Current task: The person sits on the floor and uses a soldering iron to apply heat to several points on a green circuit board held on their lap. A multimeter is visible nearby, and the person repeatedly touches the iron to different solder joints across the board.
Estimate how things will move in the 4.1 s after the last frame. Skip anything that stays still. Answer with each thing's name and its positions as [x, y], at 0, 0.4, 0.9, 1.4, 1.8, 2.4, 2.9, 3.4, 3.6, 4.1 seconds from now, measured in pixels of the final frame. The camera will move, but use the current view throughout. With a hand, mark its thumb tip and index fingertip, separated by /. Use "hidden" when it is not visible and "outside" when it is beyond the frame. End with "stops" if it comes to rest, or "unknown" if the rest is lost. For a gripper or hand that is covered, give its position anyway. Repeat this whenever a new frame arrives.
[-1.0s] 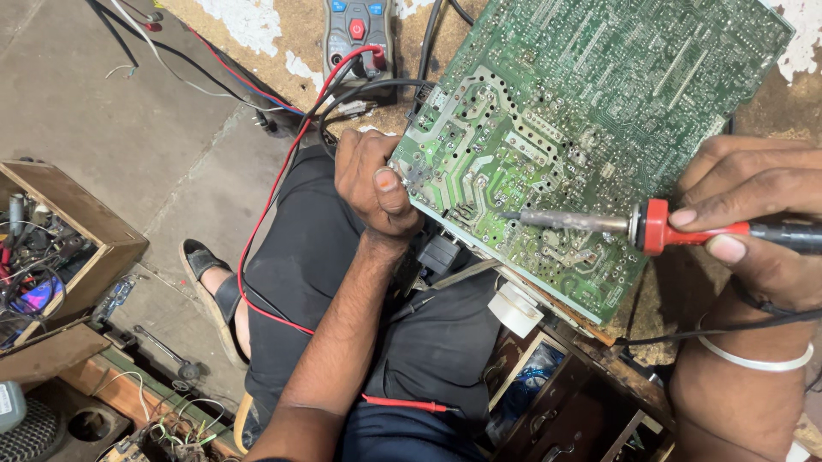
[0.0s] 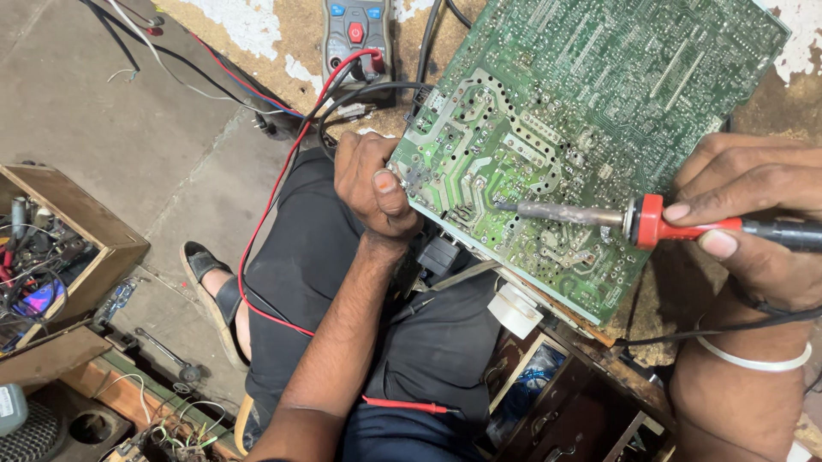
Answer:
soldering iron with red and black handle: [650, 222] [643, 211] [631, 207] [645, 198] [656, 197] [658, 213] [649, 215] [658, 208] [648, 204] [651, 193]
left hand: [386, 171]/[402, 153] [378, 163]/[394, 147] [367, 162]/[387, 145] [378, 156]/[395, 138] [387, 158]/[403, 140] [383, 167]/[401, 147] [378, 168]/[396, 148] [390, 165]/[404, 145] [387, 162]/[403, 143] [379, 156]/[396, 141]
right hand: [700, 239]/[683, 209] [694, 228]/[678, 199] [685, 221]/[670, 192] [700, 212]/[683, 183] [710, 213]/[692, 188] [714, 229]/[696, 200] [704, 233]/[686, 202] [714, 220]/[695, 192] [703, 220]/[685, 194] [701, 214]/[688, 185]

